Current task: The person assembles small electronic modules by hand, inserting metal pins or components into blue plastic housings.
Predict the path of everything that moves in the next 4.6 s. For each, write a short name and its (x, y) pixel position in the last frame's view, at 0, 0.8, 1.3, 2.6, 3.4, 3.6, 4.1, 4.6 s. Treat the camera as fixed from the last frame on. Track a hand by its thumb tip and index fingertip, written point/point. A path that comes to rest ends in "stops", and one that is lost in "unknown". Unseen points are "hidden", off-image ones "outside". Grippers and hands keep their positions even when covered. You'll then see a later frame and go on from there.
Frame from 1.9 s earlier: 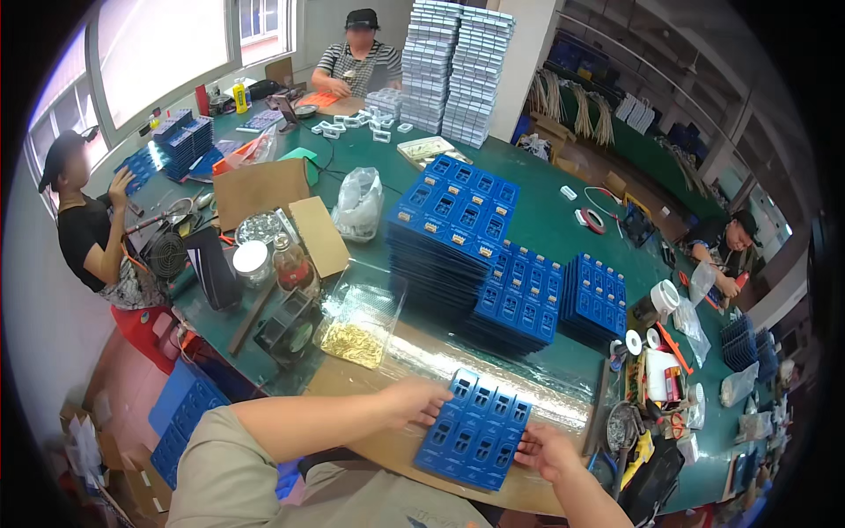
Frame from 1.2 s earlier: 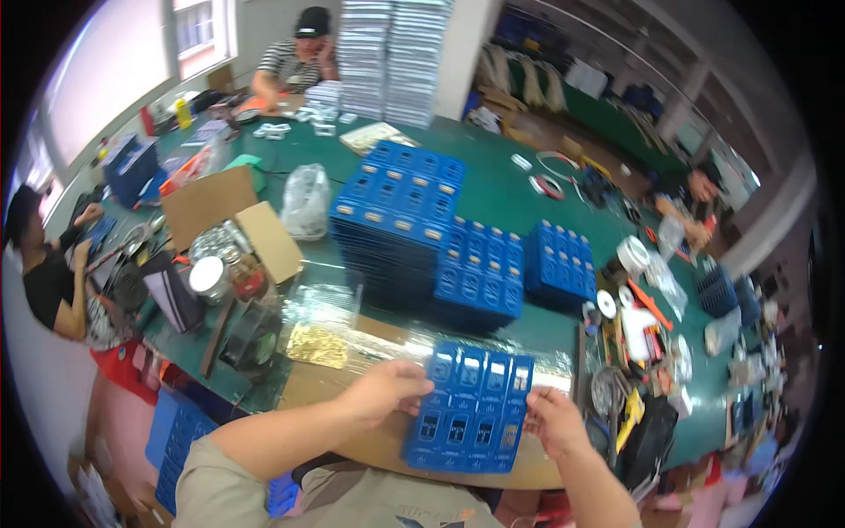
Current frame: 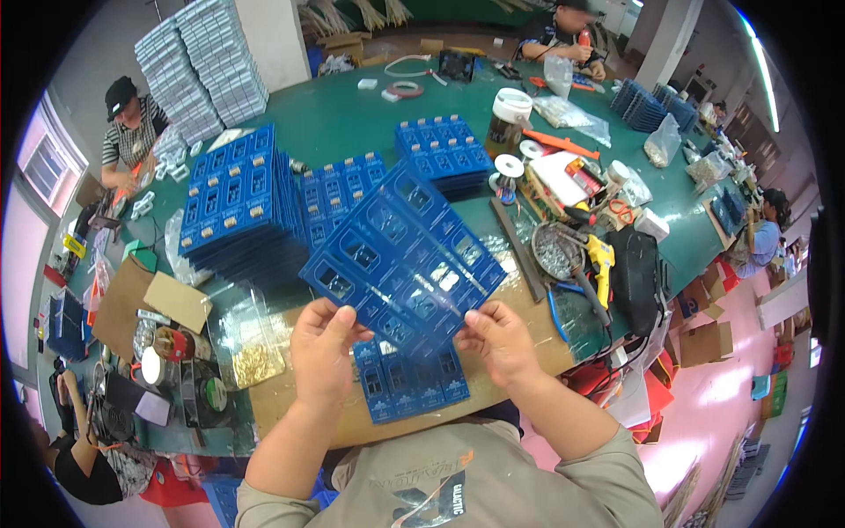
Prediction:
blue circuit board panel: (403, 261) (453, 127) (441, 133) (438, 140) (448, 140) stops
blue circuit board panel: (342, 193) (342, 193) (342, 193) (342, 193) (342, 209) (341, 209) (365, 179) (449, 320)
left hand: (346, 308)/(343, 305) (346, 397)/(338, 386) (328, 401)/(321, 394) (328, 401)/(318, 393) (335, 393)/(325, 384) (335, 391)/(325, 383) (340, 395)/(330, 386) (317, 381)/(321, 373)
right hand: (469, 316)/(469, 311) (479, 160)/(479, 166) (462, 156)/(458, 163) (459, 161)/(459, 168) (402, 200)/(414, 202) (402, 196)/(415, 198) (435, 162)/(434, 166) (473, 290)/(469, 281)

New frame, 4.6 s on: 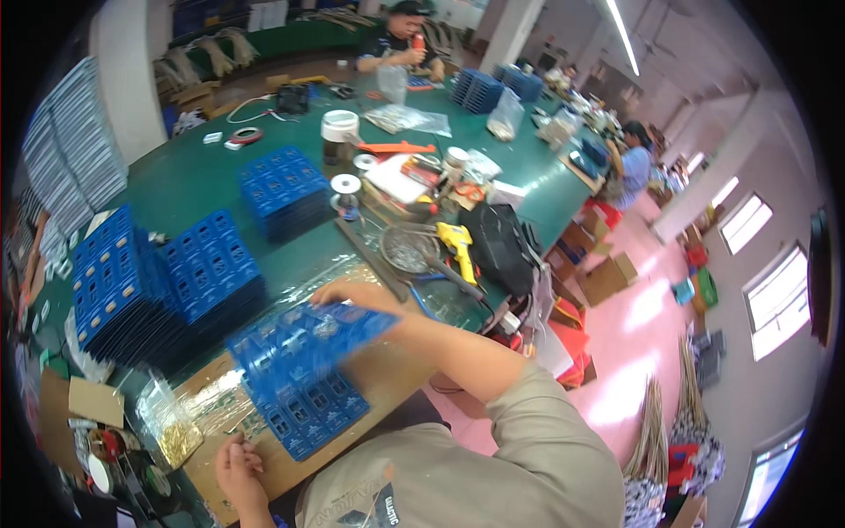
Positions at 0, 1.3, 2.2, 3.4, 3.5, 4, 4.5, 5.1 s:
blue circuit board panel: (306, 346) (301, 399) (300, 394) (291, 392) (289, 393) stops
left hand: (237, 446)/(238, 437) (274, 435)/(257, 423) (275, 429)/(257, 413) (289, 424)/(267, 405) (290, 424)/(269, 408) (295, 421)/(275, 405) (291, 421)/(270, 403) (207, 432)/(197, 422)
right hand: (331, 313)/(324, 306) (343, 382)/(324, 358) (341, 389)/(323, 354) (328, 420)/(293, 388) (326, 426)/(289, 395) (317, 422)/(282, 389) (306, 417)/(273, 386) (309, 415)/(276, 382)

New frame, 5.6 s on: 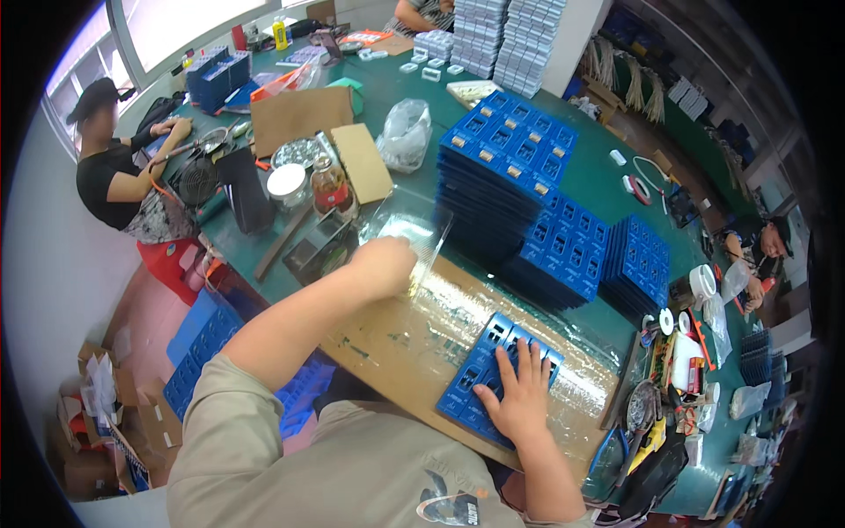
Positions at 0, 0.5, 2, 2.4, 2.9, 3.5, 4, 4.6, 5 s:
bunch of small gold pins: hidden hidden hidden hidden (385, 250) (402, 266) (412, 267) (428, 272) (440, 276)
left hand: (401, 279)/(398, 270) (396, 284)/(391, 276) (401, 263)/(399, 261) (393, 260)/(387, 257) (385, 252)/(373, 245) (403, 277)/(396, 270) (410, 279)/(405, 277) (429, 274)/(415, 281) (437, 284)/(431, 284)
right hand: (479, 389)/(503, 351) (475, 388)/(499, 353) (489, 391)/(511, 363) (491, 389)/(510, 364) (471, 369)/(485, 344) (411, 279)/(420, 276) (415, 274)/(426, 278) (437, 271)/(434, 271) (448, 279)/(446, 273)

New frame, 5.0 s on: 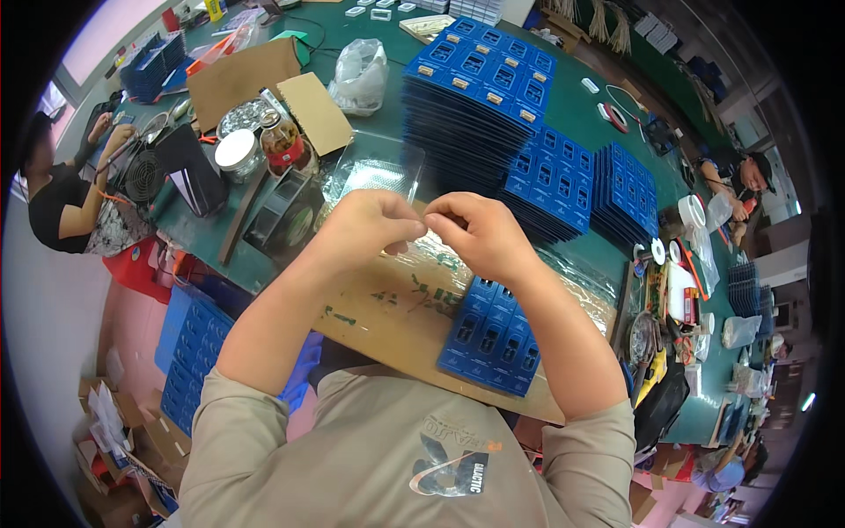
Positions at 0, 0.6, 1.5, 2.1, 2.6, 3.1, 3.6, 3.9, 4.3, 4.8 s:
bunch of small gold pins: (424, 220) (439, 217) (418, 262) (415, 264) (435, 271) (447, 270) hidden hidden hidden (502, 255)
left hand: (422, 230)/(414, 231) (433, 218)/(436, 221) (407, 266)/(414, 269) (410, 269)/(416, 271) (429, 272)/(432, 274) (442, 273)/(444, 276) (468, 290)/(464, 297) (512, 246)/(509, 255) (487, 234)/(487, 242) (497, 249)/(497, 259)
right hand: (434, 223)/(430, 217) (482, 228)/(483, 226) (449, 264)/(444, 257) (449, 265)/(448, 264) (443, 281)/(446, 274) (458, 286)/(458, 277) (624, 299)/(623, 290) (721, 311)/(724, 295) (562, 317)/(557, 312) (557, 318)/(557, 314)

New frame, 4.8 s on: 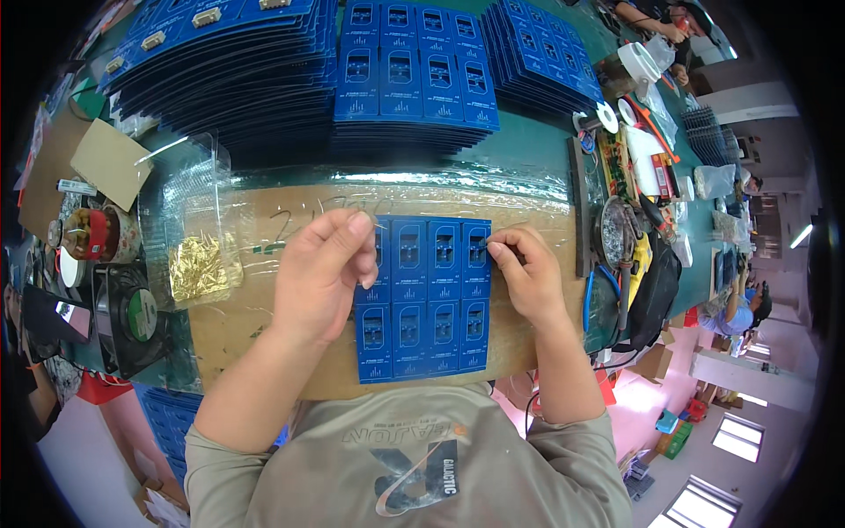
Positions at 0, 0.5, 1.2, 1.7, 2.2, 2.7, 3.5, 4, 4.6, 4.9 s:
bunch of small gold pins: (371, 219) (383, 224) (403, 240) (410, 253) (380, 225) (386, 223) (396, 226) (411, 240) (428, 269) (425, 258)
left hand: (357, 216)/(367, 227) (364, 220)/(373, 233) (388, 234)/(391, 245) (405, 253)/(405, 258) (371, 225)/(377, 231) (374, 225)/(382, 233) (388, 229)/(392, 235) (404, 243)/(407, 245) (423, 278)/(420, 274) (418, 268)/(415, 267)
right hand: (494, 249)/(492, 242) (487, 253)/(489, 239) (487, 245)/(493, 236) (421, 271)/(420, 253) (495, 245)/(494, 238) (490, 247)/(489, 240) (487, 257)/(489, 246) (491, 263)/(488, 247) (439, 276)/(439, 262) (490, 247)/(489, 236)

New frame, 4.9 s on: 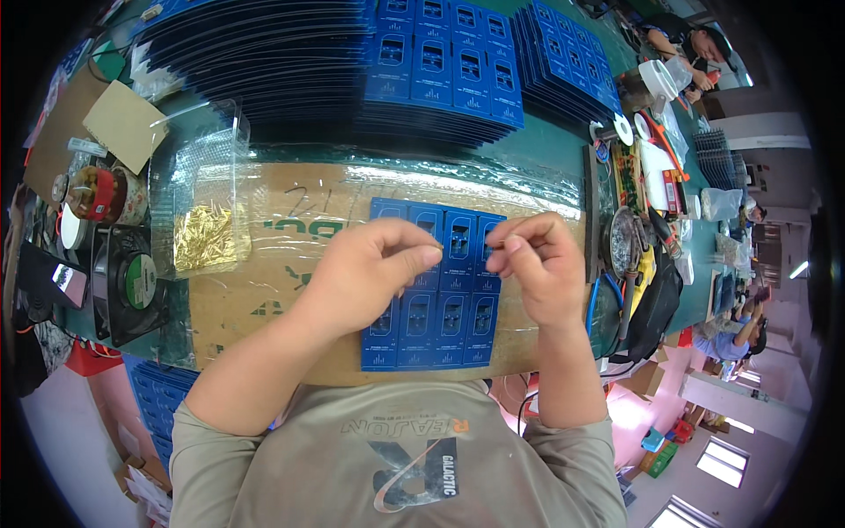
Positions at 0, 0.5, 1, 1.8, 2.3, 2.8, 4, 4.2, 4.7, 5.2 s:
bunch of small gold pins: (441, 248) (433, 233) (435, 233) (434, 231) (436, 233) (432, 232) (423, 218) stops
left hand: (434, 257)/(429, 256) (428, 239)/(428, 238) (428, 238)/(428, 239) (429, 240)/(429, 242) (428, 235)/(432, 248) (421, 228)/(428, 246) unknown
right hand: (506, 243)/(506, 232) (510, 255)/(501, 240) (508, 254)/(502, 234) (498, 252)/(504, 237) (449, 266)/(449, 235) (438, 266)/(443, 239) (519, 242)/(514, 228) (506, 248)/(500, 232) (503, 245)/(500, 227) (498, 243)/(497, 225)

